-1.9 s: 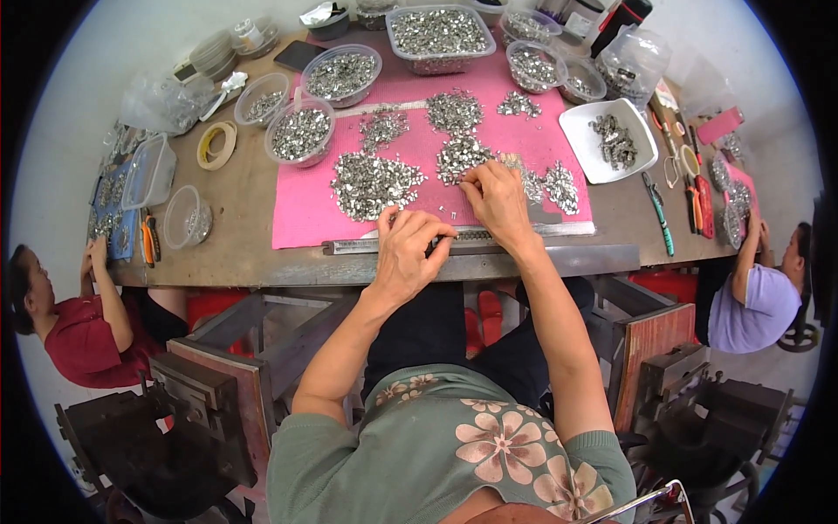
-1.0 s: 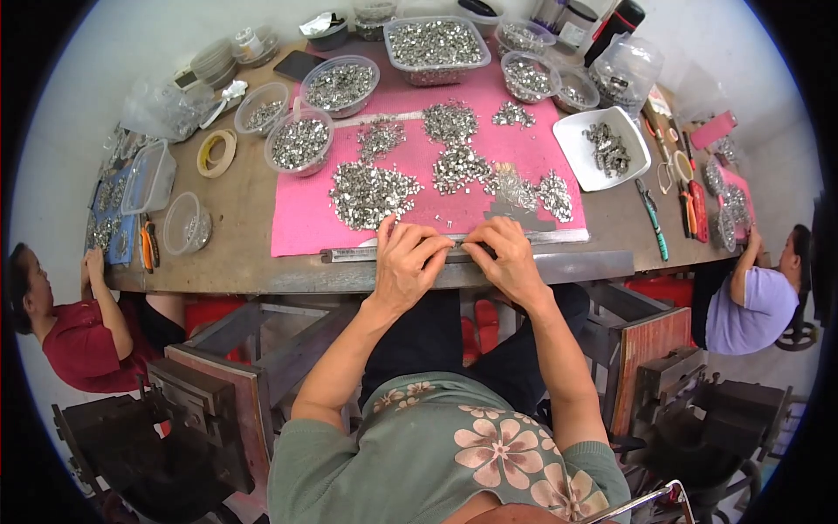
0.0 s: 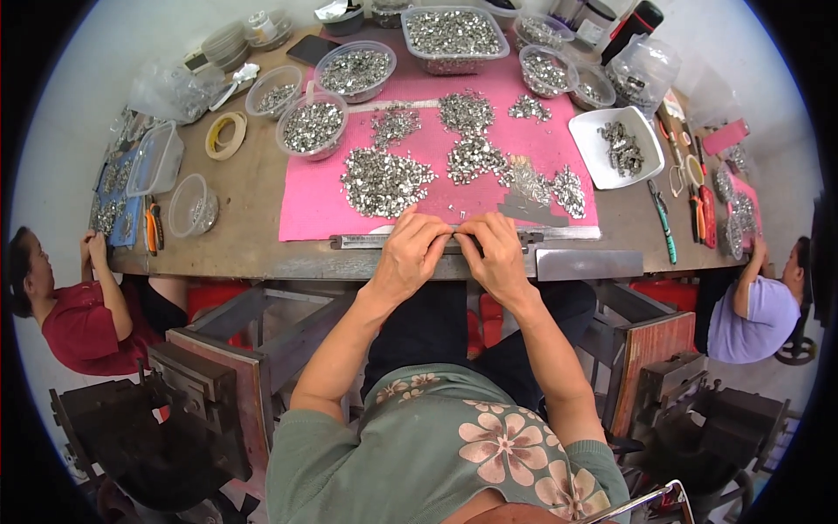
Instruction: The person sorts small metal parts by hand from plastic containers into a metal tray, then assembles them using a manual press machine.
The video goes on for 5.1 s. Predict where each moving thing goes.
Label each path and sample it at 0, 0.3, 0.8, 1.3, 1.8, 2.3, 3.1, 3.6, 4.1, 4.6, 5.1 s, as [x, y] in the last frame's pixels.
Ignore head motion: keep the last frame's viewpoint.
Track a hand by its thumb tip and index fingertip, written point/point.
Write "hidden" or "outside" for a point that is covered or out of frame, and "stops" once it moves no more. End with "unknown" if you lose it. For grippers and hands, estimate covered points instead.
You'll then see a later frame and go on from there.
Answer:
left hand: [443, 235]/[445, 227] [441, 234]/[445, 225] [445, 237]/[448, 228] [451, 237]/[451, 226] [460, 239]/[459, 229] [463, 241]/[459, 229] [463, 240]/[462, 230] [471, 206]/[469, 196] [471, 195]/[469, 189] [473, 232]/[470, 224] [477, 199]/[475, 190]
right hand: [460, 236]/[463, 230] [461, 238]/[463, 230] [461, 240]/[463, 230] [468, 241]/[469, 230] [478, 236]/[480, 227] [484, 232]/[484, 223] [503, 210]/[493, 196] [488, 191]/[491, 186] [495, 197]/[497, 192] [493, 230]/[494, 227] [495, 197]/[494, 192]

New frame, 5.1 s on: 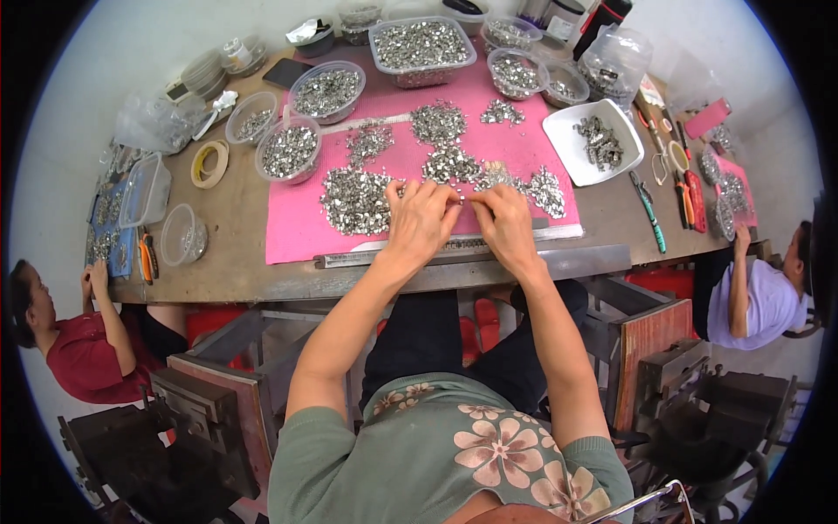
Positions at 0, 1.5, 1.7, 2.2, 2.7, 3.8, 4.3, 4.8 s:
left hand: [455, 208]/[453, 200] [468, 246]/[463, 240] [466, 232]/[463, 228] [466, 191]/[468, 186] [465, 188]/[467, 184] [471, 211]/[468, 207] [472, 245]/[472, 236] [462, 236]/[461, 228]
right hand: [473, 204]/[472, 200] [489, 220]/[492, 216] [487, 244]/[489, 239] [483, 197]/[485, 193] [483, 198]/[483, 193] [494, 242]/[495, 236] [488, 237]/[489, 230] [486, 238]/[487, 230]

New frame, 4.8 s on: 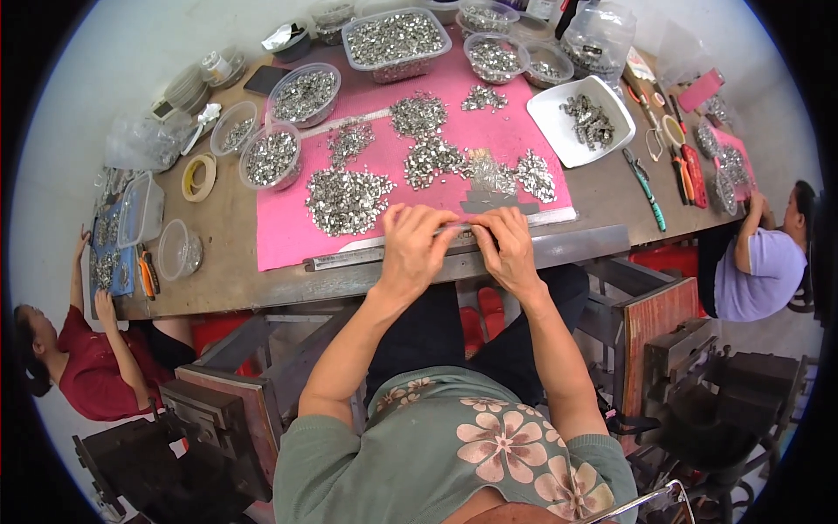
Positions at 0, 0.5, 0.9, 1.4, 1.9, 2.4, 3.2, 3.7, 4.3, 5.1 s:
narrow metal strip: [347, 258] [347, 257] [347, 267] [444, 237] [451, 248] [449, 250] [444, 246] [440, 248] [430, 248] [418, 249]
slotted metal jig: [458, 238] [442, 244] [451, 243] [461, 242] [456, 256] [453, 258] [446, 253] [442, 254] [433, 255] [423, 256]
left hand: [450, 228]/[448, 220] [333, 269]/[319, 255] [333, 282]/[319, 256] [461, 253]/[461, 226] [456, 259]/[460, 236] [442, 249]/[438, 228] [419, 214]/[416, 210] [404, 248]/[401, 243] [414, 259]/[411, 250] [415, 259]/[405, 240]
right hand: [475, 228]/[475, 220] [448, 233]/[463, 213] [502, 225]/[511, 214] [502, 240]/[502, 228] [518, 159]/[516, 152] [504, 146]/[507, 146] [484, 246]/[485, 240] [486, 237]/[481, 229] [427, 219]/[430, 214] [428, 250]/[427, 244]

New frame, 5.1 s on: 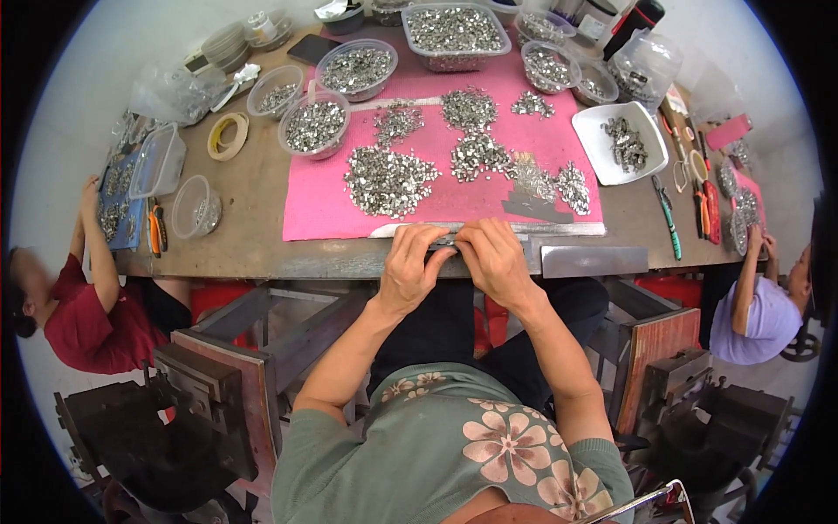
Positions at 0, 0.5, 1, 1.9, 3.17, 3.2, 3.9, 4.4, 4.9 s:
narrow metal strip: [453, 241] [450, 243] [459, 242] [479, 240] [471, 243] stops
slotted metal jig: [457, 249] [454, 250] [459, 249] [481, 247] [472, 249] stops
left hand: [447, 251]/[442, 230] [449, 249]/[445, 233] [409, 145]/[405, 127] [467, 194]/[471, 189] [454, 199]/[453, 194] [456, 202]/[454, 197] [456, 243]/[455, 236] stops
right hand: [463, 243]/[464, 238] [464, 248]/[461, 239] [465, 249]/[462, 239] [523, 222]/[519, 212] [482, 210]/[487, 207] [484, 210]/[490, 208] [485, 221]/[487, 216] [478, 240]/[481, 236] [472, 242]/[475, 237]

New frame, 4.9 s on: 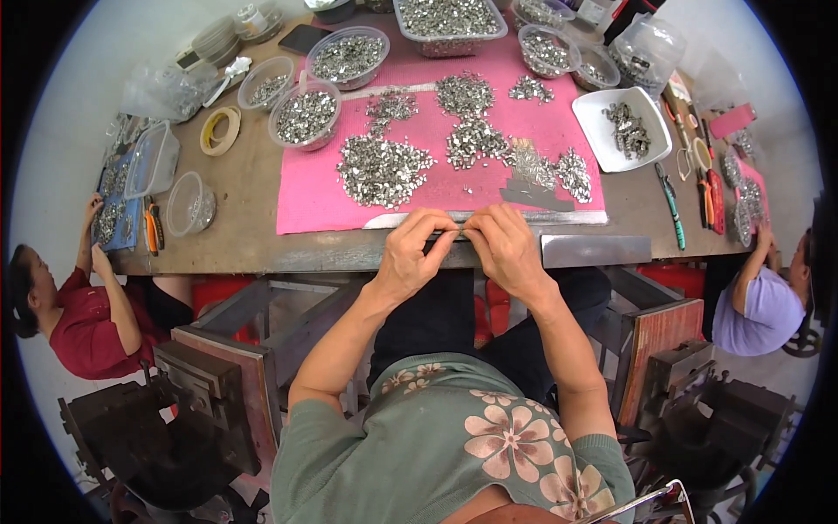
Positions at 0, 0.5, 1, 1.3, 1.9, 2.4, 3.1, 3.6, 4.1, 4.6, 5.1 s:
left hand: [451, 236]/[450, 225] [452, 234]/[452, 226] [453, 235]/[453, 226] [455, 240]/[456, 229] [466, 188]/[465, 181] [462, 185]/[459, 182] [464, 230]/[462, 226] [467, 231]/[465, 225] [462, 231]/[467, 214] [406, 115]/[404, 109] [457, 168]/[460, 163]
right hand: [469, 231]/[473, 227] [480, 204]/[480, 199] [480, 197]/[488, 194] [481, 196]/[486, 193] [496, 196]/[499, 191] [483, 230]/[486, 225] [478, 233]/[481, 227] [497, 222]/[497, 213] [512, 216]/[511, 210] stops

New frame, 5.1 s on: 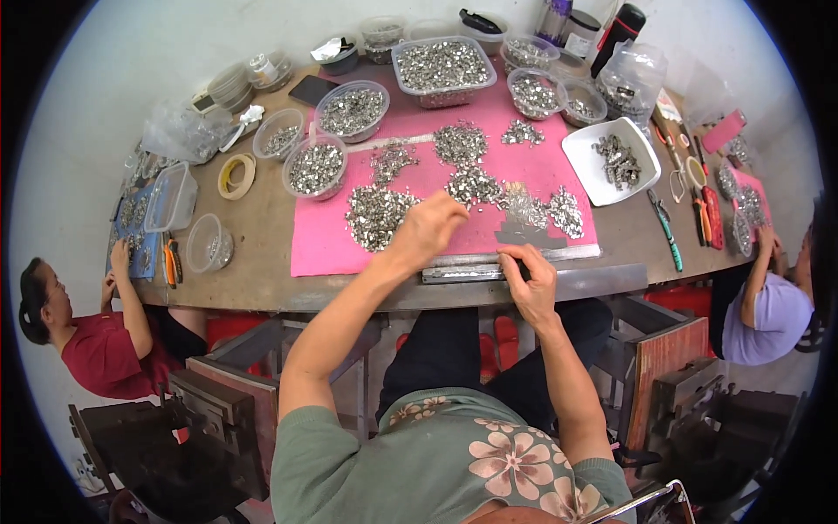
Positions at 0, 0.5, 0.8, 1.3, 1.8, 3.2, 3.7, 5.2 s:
slotted metal jig: [466, 279] [466, 279] [466, 279] [466, 279] [466, 279] [483, 278] [473, 279] [477, 281]
left hand: [455, 213]/[458, 209] [436, 229]/[444, 218] [439, 238]/[439, 231] [444, 237]/[437, 234] [446, 236]/[441, 234] [472, 274]/[471, 268] [469, 237]/[467, 234] [444, 235]/[443, 230]
right hand: [503, 257]/[502, 252] [477, 230]/[478, 226] [489, 237]/[494, 236] [488, 264]/[492, 260] [487, 271]/[489, 267] [492, 240]/[495, 236] [495, 272]/[496, 266] [529, 253]/[526, 246]

